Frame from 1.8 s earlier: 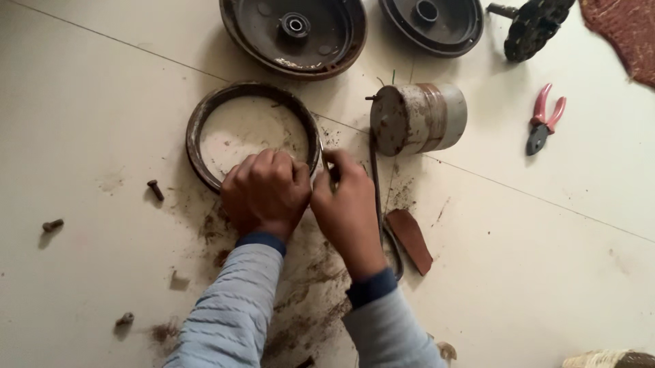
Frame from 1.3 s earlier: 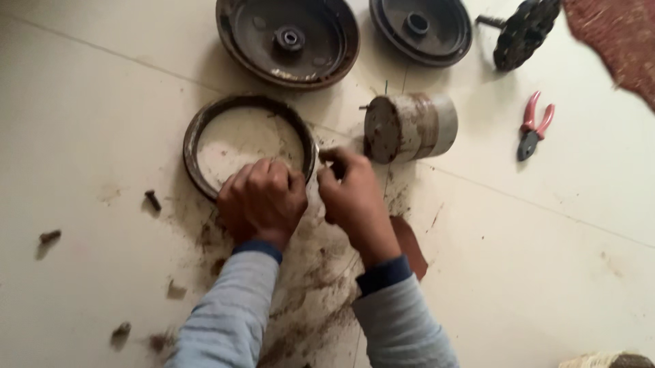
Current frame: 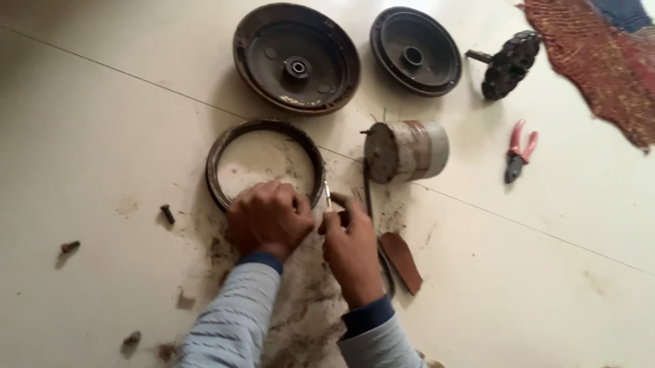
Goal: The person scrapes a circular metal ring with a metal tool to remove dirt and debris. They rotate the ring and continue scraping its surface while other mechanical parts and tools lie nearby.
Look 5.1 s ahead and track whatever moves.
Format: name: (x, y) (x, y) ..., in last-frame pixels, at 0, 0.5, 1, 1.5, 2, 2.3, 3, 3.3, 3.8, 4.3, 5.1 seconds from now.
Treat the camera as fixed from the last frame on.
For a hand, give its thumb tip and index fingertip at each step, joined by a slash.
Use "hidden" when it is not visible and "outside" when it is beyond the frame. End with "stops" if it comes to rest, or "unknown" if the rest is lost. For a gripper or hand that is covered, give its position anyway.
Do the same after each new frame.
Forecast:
dark rusty metal ring: (266, 171) (266, 176) (264, 175) (262, 175) (262, 175) (262, 174) (261, 174) (262, 175) (259, 174) (242, 178) (243, 176)
small screwdriver with yellow handle: (331, 208) (323, 233) (321, 239) (332, 221) (329, 222) (331, 215) (331, 206) (330, 204) (345, 215) (326, 212) (301, 195)
left hand: (295, 192)/(289, 201) (281, 201)/(263, 205) (302, 191)/(288, 201) (296, 189)/(284, 202) (293, 188)/(285, 202) (293, 189)/(285, 202) (294, 189)/(287, 201) (293, 190)/(285, 203) (313, 211)/(280, 204) (282, 228)/(269, 213) (196, 117)/(224, 172)
right hand: (329, 213)/(328, 198) (320, 238)/(324, 216) (320, 243)/(325, 235) (328, 228)/(328, 221) (325, 228)/(326, 222) (326, 221)/(328, 215) (327, 212)/(330, 208) (327, 211)/(331, 207) (343, 217)/(342, 209) (325, 214)/(323, 205) (308, 208)/(295, 197)

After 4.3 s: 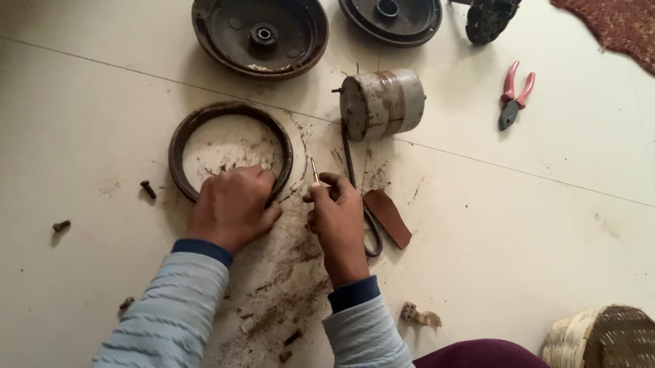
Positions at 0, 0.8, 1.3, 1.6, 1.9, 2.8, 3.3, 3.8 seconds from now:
dark rusty metal ring: (230, 156) (217, 147) (229, 149) (229, 153) (233, 153) (204, 148) (207, 148) (215, 143)
small screwdriver with yellow handle: (317, 182) (278, 161) (282, 161) (269, 165) (303, 173) (279, 206) (283, 203) (285, 206)
left hand: (276, 202)/(262, 189) (151, 87)/(202, 148) (198, 99)/(206, 160) (210, 121)/(207, 164) (242, 143)/(234, 175) (252, 146)/(239, 176) (255, 148)/(244, 167) (263, 167)/(250, 171)
right hand: (315, 183)/(315, 176) (284, 172)/(274, 165) (291, 169)/(284, 177) (280, 174)/(276, 179) (304, 178)/(295, 196) (286, 213)/(278, 203) (288, 211)/(281, 200) (292, 207)/(281, 195)

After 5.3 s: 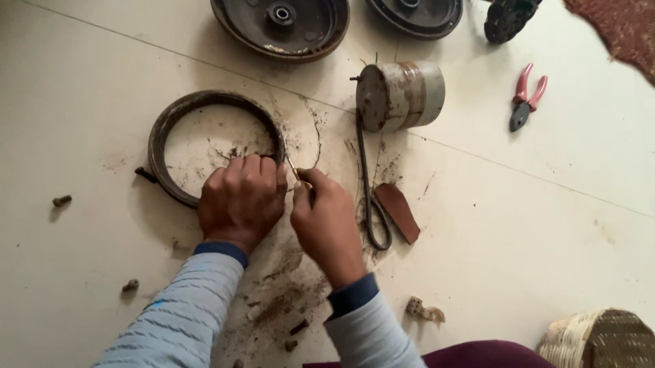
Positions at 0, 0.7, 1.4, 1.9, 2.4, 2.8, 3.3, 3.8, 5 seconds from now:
dark rusty metal ring: (217, 150) (218, 150) (217, 149) (218, 150) (222, 150) (224, 151) (232, 146) stops
small screwdriver with yellow handle: (299, 179) (294, 178) (293, 163) (294, 163) (301, 171) (297, 158) (312, 176) (308, 156) (308, 182)
left hand: (283, 164)/(265, 178) (283, 164)/(266, 179) (282, 162)/(266, 180) (282, 165)/(266, 180) (283, 172)/(266, 185) (281, 180)/(262, 189) (277, 192)/(256, 190) (273, 199)/(255, 193) (287, 188)/(276, 175)
right hand: (298, 179)/(299, 170) (295, 183)/(295, 174) (296, 170)/(296, 162) (297, 166)/(298, 156) (298, 164)/(300, 155) (299, 161)/(300, 152) (310, 168)/(308, 160) (308, 161)/(310, 152) (310, 186)/(308, 174)

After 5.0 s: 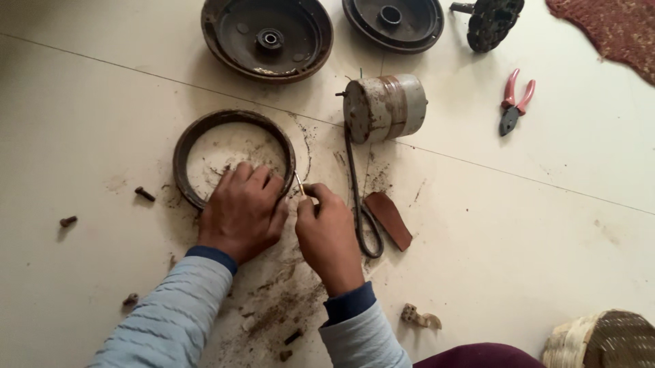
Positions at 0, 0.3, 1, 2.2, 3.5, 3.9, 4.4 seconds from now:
dark rusty metal ring: (234, 164) (240, 163) (242, 164) (251, 163) (244, 157) (250, 155) (250, 156)
small screwdriver with yellow handle: (305, 196) (310, 180) (314, 178) (318, 159) (315, 191) (310, 208) (314, 206)
left hand: (285, 203)/(274, 190) (291, 193)/(277, 198) (293, 197)/(279, 201) (297, 202)/(283, 202) (290, 200)/(280, 192) (291, 198)/(282, 190) (297, 196)/(284, 192)
right hand: (306, 199)/(305, 188) (309, 187)/(310, 178) (314, 177)/(315, 169) (319, 166)/(315, 156) (318, 194)/(311, 186) (313, 212)/(307, 203) (313, 211)/(309, 201)

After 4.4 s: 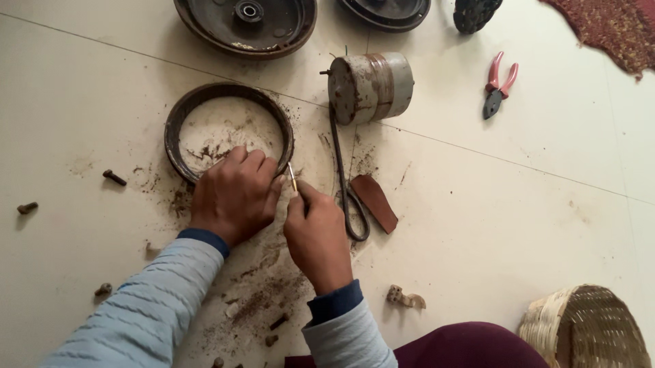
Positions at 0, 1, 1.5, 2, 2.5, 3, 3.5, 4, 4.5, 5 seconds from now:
dark rusty metal ring: (229, 138) (232, 140) (233, 140) (235, 140) (237, 141) (242, 141) stops
small screwdriver with yellow handle: (297, 190) (304, 172) (305, 171) (307, 165) (309, 169) (316, 163) (313, 150) (313, 163) (317, 186) (315, 175)
left hand: (280, 180)/(265, 176) (286, 181)/(271, 178) (291, 171)/(272, 176) (292, 169)/(275, 174) (293, 171)/(274, 178) (296, 176)/(276, 184) (295, 180)/(276, 186) (293, 182)/(275, 187) (295, 184)/(278, 188) (294, 183)/(270, 188)
right hand: (296, 195)/(292, 185) (303, 171)/(300, 161) (305, 176)/(301, 170) (304, 160)/(302, 157) (307, 163)/(304, 152) (313, 163)/(308, 157) (315, 164)/(312, 158) (311, 165)/(306, 167) (318, 180)/(317, 178) (314, 173)/(313, 175)

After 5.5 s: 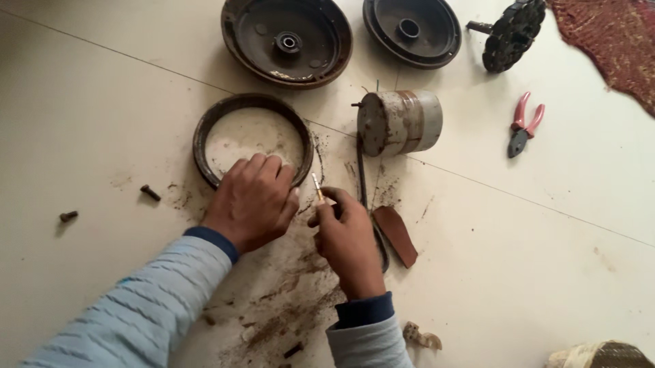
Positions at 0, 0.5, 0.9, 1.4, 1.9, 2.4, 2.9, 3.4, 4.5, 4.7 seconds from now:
small screwdriver with yellow handle: (322, 199) (315, 201) (318, 194) (323, 198) (325, 194) (329, 187) (328, 173) (329, 177) (331, 174) (331, 164)
left hand: (292, 192)/(278, 187) (302, 186)/(286, 188) (302, 184)/(287, 188) (305, 184)/(291, 188) (305, 184)/(292, 188) (305, 184)/(292, 187) (301, 186)/(292, 188) (304, 186)/(292, 190) stops
right hand: (318, 201)/(316, 189) (315, 203)/(313, 191) (314, 194)/(314, 185) (320, 190)/(320, 179) (322, 187)/(323, 175) (323, 182)/(324, 171) (323, 183)/(323, 172) (326, 180)/(324, 170) (326, 174)/(325, 162) (328, 168)/(327, 157)

